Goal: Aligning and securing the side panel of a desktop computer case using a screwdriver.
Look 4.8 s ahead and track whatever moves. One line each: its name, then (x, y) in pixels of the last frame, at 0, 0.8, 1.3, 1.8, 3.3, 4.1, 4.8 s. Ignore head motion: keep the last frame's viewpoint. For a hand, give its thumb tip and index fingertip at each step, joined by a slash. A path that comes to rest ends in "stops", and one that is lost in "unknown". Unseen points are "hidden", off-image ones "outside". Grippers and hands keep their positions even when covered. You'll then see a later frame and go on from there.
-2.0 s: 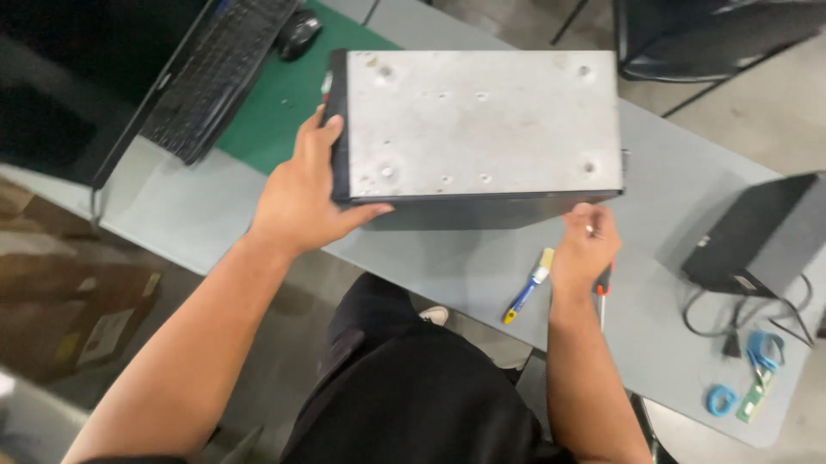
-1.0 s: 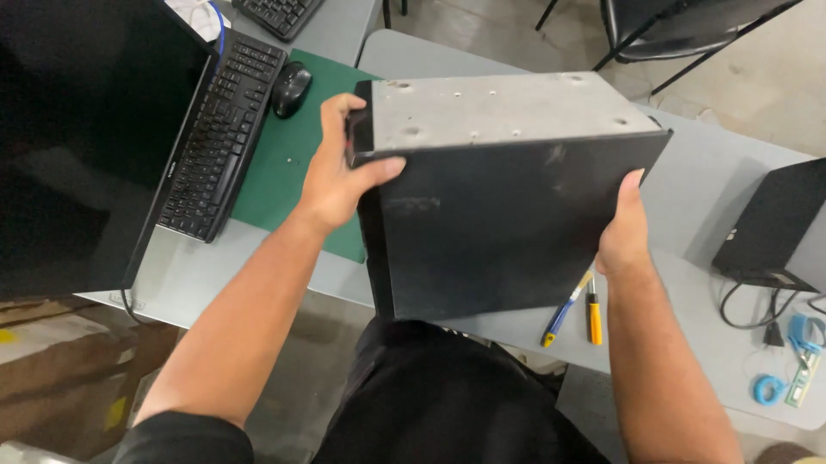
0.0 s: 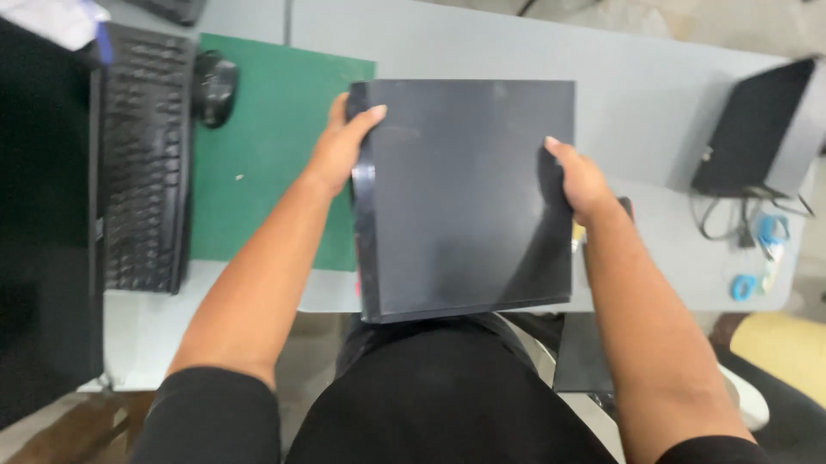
black desktop computer case: (465, 200) (489, 193) (508, 188) (558, 176) (537, 181) (557, 189) (562, 184)
dark gray case side panel: (474, 197) (494, 192) (504, 187) (552, 171) (529, 176) (552, 181) (560, 180)
left hand: (393, 105)/(361, 94) (453, 243)/(409, 198) (465, 244)/(462, 207) (562, 261)/(539, 207) (576, 251)/(567, 227) (564, 181)/(559, 133) (575, 177)/(566, 141)
right hand: (544, 141)/(541, 165) (563, 272)/(560, 238) (567, 276)/(561, 235) (592, 284)/(593, 238) (572, 119)/(565, 84) (567, 170)/(560, 146) (571, 173)/(561, 145)

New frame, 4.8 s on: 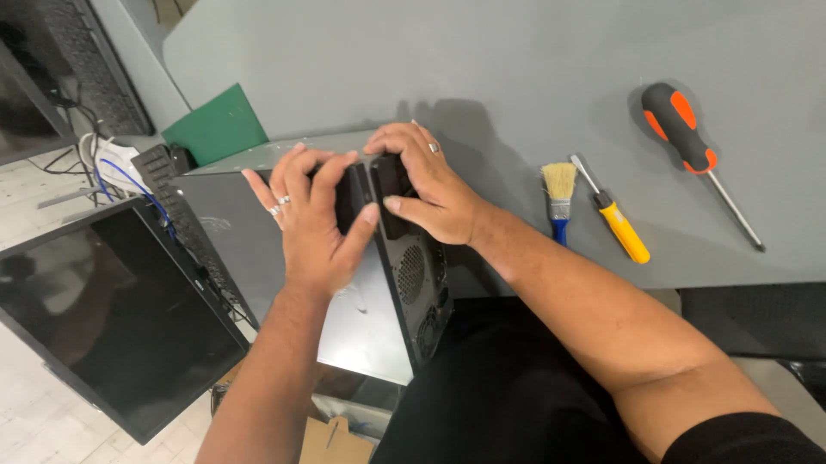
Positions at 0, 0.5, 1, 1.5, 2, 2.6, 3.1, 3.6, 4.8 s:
black desktop computer case: (333, 251) (331, 253) (346, 260) (306, 306) (298, 283) (285, 293) (295, 287) (268, 311) (295, 262)
dark gray case side panel: (303, 264) (292, 264) (303, 258) (305, 288) (310, 276) (295, 284) (303, 278) (302, 298) (402, 442)
left hand: (384, 208)/(354, 155) (378, 204)/(354, 166) (379, 214)/(350, 174) (344, 236)/(308, 207) (249, 332)/(235, 310) (241, 347)/(226, 309) (236, 339)/(246, 306) (238, 339)/(245, 305) (267, 319)/(255, 290)
right hand: (381, 202)/(370, 150) (387, 250)/(406, 169) (403, 368)/(447, 361) (403, 363)/(441, 368) (410, 350)/(432, 365) (413, 349)/(432, 373) (426, 343)/(442, 367) (441, 387)/(449, 320) outside/(692, 447)

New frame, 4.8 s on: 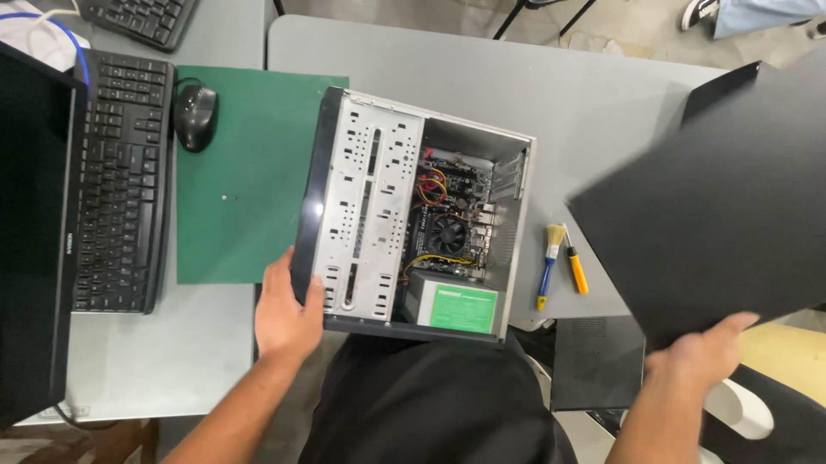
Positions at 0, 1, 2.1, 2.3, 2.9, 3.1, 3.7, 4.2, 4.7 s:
black desktop computer case: (413, 217) (408, 233) (403, 230) (412, 224) (457, 226) (468, 240) (471, 244) (468, 175) (456, 137)
dark gray case side panel: (729, 206) (590, 108) (595, 115) stops
left hand: (313, 280)/(289, 249) (320, 273)/(289, 257) (276, 281)/(289, 274) (289, 277)/(306, 269) (304, 314)/(306, 248) (314, 331)/(298, 258) (314, 291)/(290, 219) (302, 197)/(282, 129) (284, 153)/(285, 85)
right hand: (753, 313)/(716, 301) (639, 143)/(627, 167) (513, 247)/(482, 267) (504, 255)/(472, 268) (619, 255)/(548, 244) (640, 249)/(577, 215) (600, 243)/(568, 238) (625, 202)/(570, 232) (608, 187)/(558, 213)

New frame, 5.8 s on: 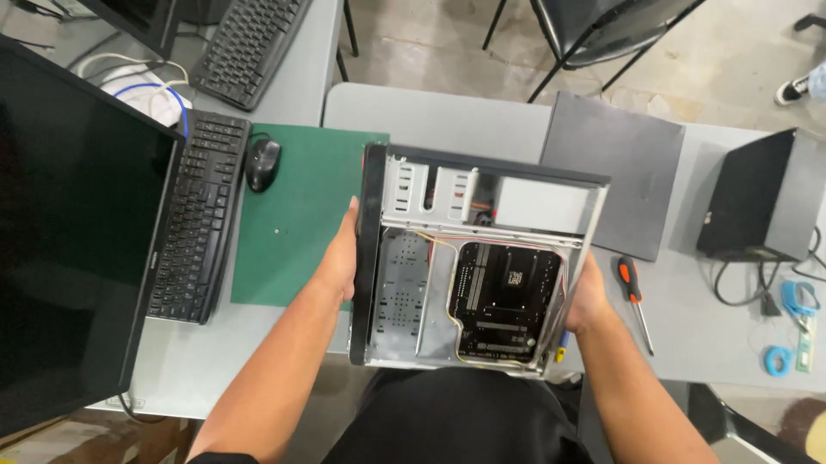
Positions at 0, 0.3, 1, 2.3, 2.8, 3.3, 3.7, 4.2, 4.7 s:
black desktop computer case: (471, 262) (457, 260) (454, 264) (452, 272) (459, 267) (447, 268) (453, 280) (449, 268) (449, 262)
dark gray case side panel: (614, 175) (614, 175) (614, 175) (610, 154) (633, 160) (675, 170) (472, 291) (446, 281) (449, 275)
left hand: (359, 196)/(379, 217) (341, 213)/(360, 231) (345, 218)/(341, 220) (369, 303)/(351, 309) (377, 294)/(349, 299) (367, 296)/(351, 282) (373, 310)/(345, 281) (371, 312)/(341, 274) (370, 308)/(347, 272)
right hand: (567, 230)/(523, 244) (564, 218)/(519, 233) (592, 240)/(583, 243) (645, 129)/(673, 126) unknown

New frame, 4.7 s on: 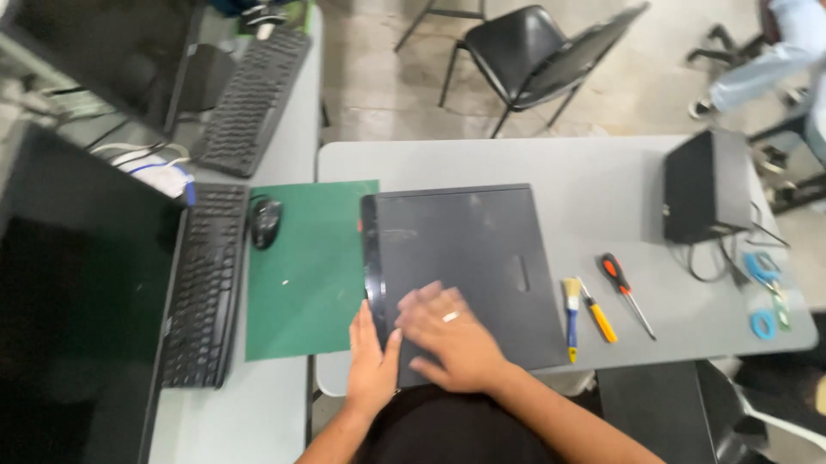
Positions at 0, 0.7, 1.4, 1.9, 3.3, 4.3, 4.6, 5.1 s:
dark gray case side panel: (467, 281) (464, 283) (465, 281) (469, 281) (469, 287) (451, 287) stops
orange and black screwdriver: (625, 290) (625, 290) (634, 273) (499, 358) (435, 445) (497, 408) (511, 399) (520, 393)
left hand: (395, 332)/(365, 304) (396, 331)/(364, 303) (403, 330)/(370, 301) (401, 340)/(367, 303) (393, 342)/(364, 302) (403, 394)/(409, 360) stops
right hand: (413, 364)/(400, 325) (593, 323)/(601, 323) (633, 283)/(631, 290) (510, 380)/(501, 382) (416, 447)/(426, 456) (488, 401)/(468, 419) (501, 397)/(481, 407) (509, 385)/(490, 404)

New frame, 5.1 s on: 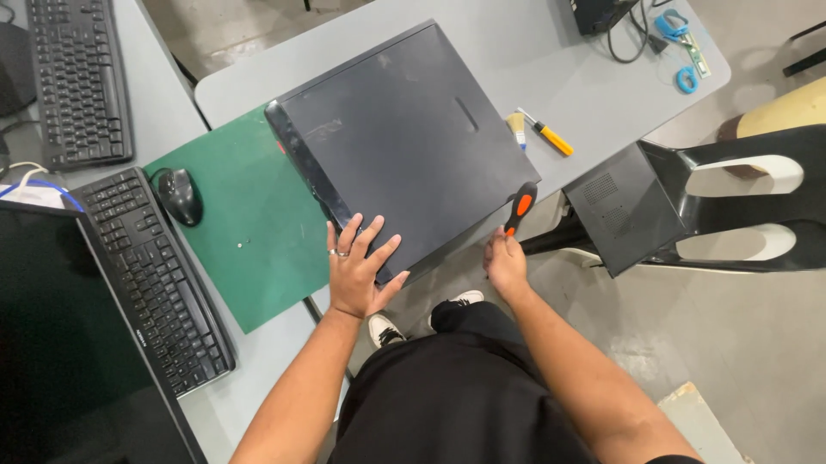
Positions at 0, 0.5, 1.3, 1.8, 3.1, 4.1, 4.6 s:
black desktop computer case: (400, 152) (410, 146) (428, 137) (415, 145) (413, 153) (425, 143) (421, 151)
dark gray case side panel: (408, 150) (419, 144) (434, 134) (421, 143) (421, 151) (433, 140) (429, 149)
orange and black screwdriver: (512, 227) (537, 215) (548, 168) (518, 161) (461, 74) (488, 72) (484, 79)
left hand: (409, 273)/(399, 240) (414, 271)/(407, 237) (410, 226)/(417, 230) (404, 199)/(383, 223) (405, 193)/(385, 221) (407, 191)/(365, 212) (404, 69)/(366, 50)
right hand: (500, 226)/(491, 250) (524, 215)/(520, 237) (542, 173)/(558, 188) (516, 167)/(527, 179) (462, 85)/(461, 101) (481, 89)/(492, 94) (481, 90)/(486, 89)

